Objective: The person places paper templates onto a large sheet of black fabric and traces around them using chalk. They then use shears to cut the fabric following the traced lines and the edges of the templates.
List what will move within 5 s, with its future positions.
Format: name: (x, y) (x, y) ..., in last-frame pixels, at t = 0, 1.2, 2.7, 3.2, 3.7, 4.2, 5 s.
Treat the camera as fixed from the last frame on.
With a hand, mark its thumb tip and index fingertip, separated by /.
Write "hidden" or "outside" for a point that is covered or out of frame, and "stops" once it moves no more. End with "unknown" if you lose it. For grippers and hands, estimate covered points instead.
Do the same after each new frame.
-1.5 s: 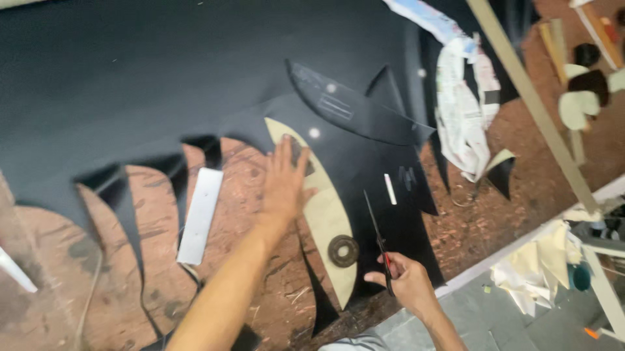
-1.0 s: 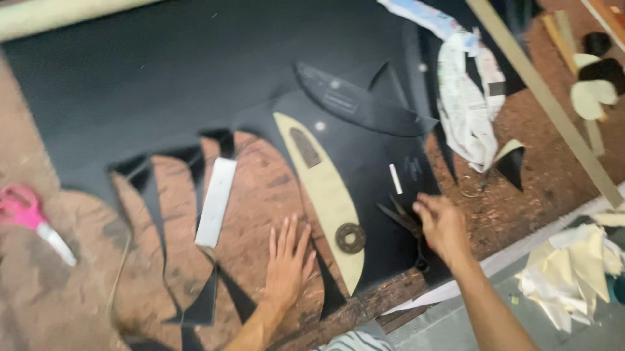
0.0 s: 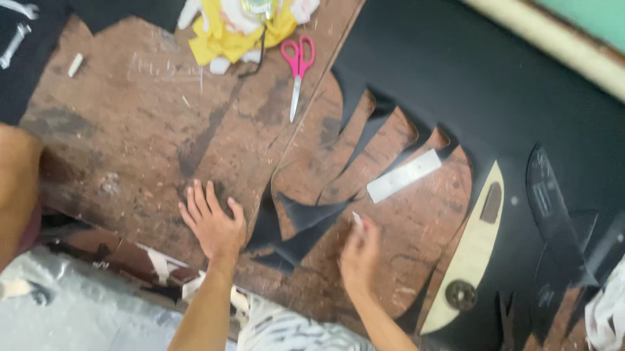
white chalk stick: (357, 220) (363, 185) (234, 163) (236, 144) (234, 141) (246, 137) (256, 129)
left hand: (230, 203)/(209, 185) (216, 181)/(193, 172) (221, 185)/(195, 163) (219, 181)/(193, 160) stops
right hand: (350, 225)/(353, 214) (366, 196)/(363, 182) (246, 169)/(235, 162) (246, 148)/(236, 140) (247, 145)/(235, 136) (254, 143)/(246, 137) (268, 130)/(258, 123)

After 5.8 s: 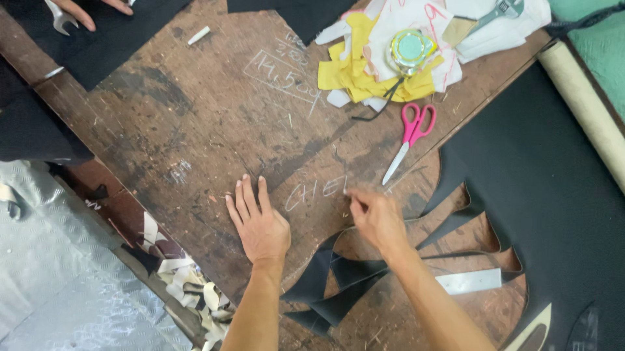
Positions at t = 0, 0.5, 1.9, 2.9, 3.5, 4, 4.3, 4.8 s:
white chalk stick: (348, 193) (351, 179) (406, 163) (401, 174) (412, 176) (414, 188) (329, 291) outside
pink-handled scissors: (408, 140) (408, 140) (424, 144) (416, 154) stops
left hand: (273, 209)/(260, 178) (272, 212)/(259, 181) (270, 217)/(258, 185) (266, 218)/(257, 188) (264, 217)/(255, 185) (261, 220)/(250, 188) (256, 216)/(246, 184) (248, 206)/(241, 178)
right hand: (355, 199)/(349, 188) (358, 187)/(353, 176) (408, 171)/(411, 150) (400, 188)/(396, 177) (407, 183)/(403, 173) (400, 204)/(406, 184) (312, 302)/(315, 282) outside

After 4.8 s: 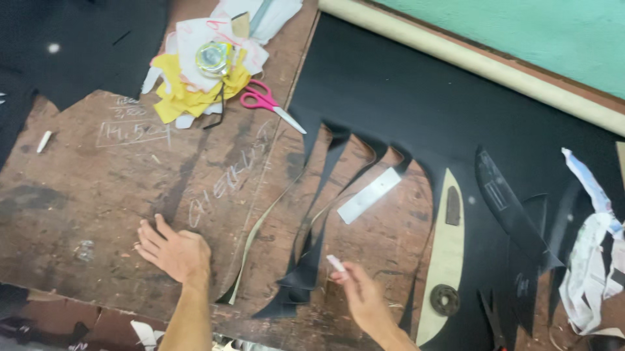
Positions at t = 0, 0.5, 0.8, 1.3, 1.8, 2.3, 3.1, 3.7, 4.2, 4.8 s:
black shears with red handle: (494, 326) (494, 326) (494, 326) (475, 344) (481, 342) outside outside outside outside outside
white chalk stick: (336, 264) (489, 266) (513, 269) (533, 285) stops
round metal weight: (444, 299) (444, 299) (444, 299) (444, 299) (444, 299) (456, 303) (450, 307) (445, 304) stops
left hand: (180, 231)/(157, 215) (274, 229)/(270, 207) (409, 245)/(410, 234) (446, 205)/(437, 181) (456, 251)/(460, 226) (435, 329)/(451, 315) (423, 331)/(459, 314) (416, 336)/(450, 308) stops
right hand: (343, 277)/(339, 265) (499, 276)/(502, 272) (519, 293)/(532, 283) outside/(482, 346) outside/(498, 349) outside outside outside outside outside

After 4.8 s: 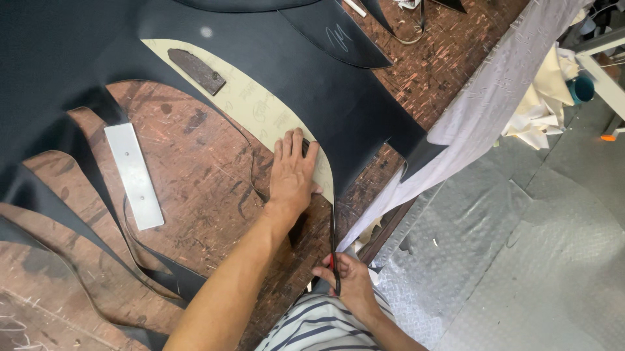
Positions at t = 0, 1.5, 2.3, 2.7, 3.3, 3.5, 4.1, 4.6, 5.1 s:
black shears with red handle: (333, 248) (358, 218) (359, 190) (356, 174) (342, 151) (337, 145) (324, 126) (308, 115) (292, 107)
round metal weight: (304, 149) (308, 174) hidden hidden hidden hidden hidden hidden (300, 177)
left hand: (318, 193)/(313, 144) (315, 197)/(316, 168) (316, 198)/(314, 168) (321, 196)/(315, 166) (321, 197)/(314, 164) (322, 194)/(314, 162) (320, 184)/(310, 158) (321, 184)/(310, 161) (261, 139)/(232, 107)
right hand: (315, 270)/(323, 266) (348, 246)/(354, 235) (353, 216)/(360, 207) (351, 203)/(358, 193) (340, 179)/(345, 168) (337, 173)/(342, 162) (326, 155)/(332, 145) (311, 142)/(317, 130) (298, 135)/(305, 124)

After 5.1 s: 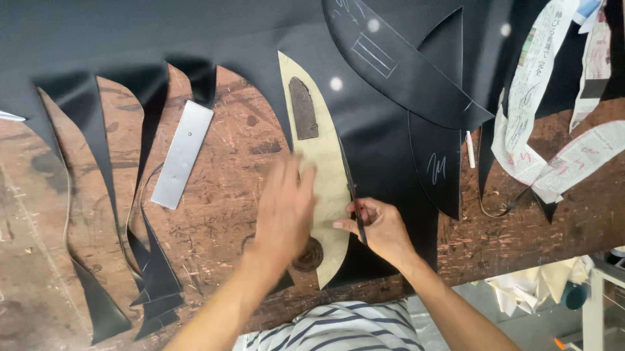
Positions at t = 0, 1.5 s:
black shears with red handle: (354, 198) (351, 145)
left hand: (307, 212)/(310, 170) (311, 159)/(295, 89)
right hand: (337, 226)/(350, 218) (343, 178)/(354, 170)

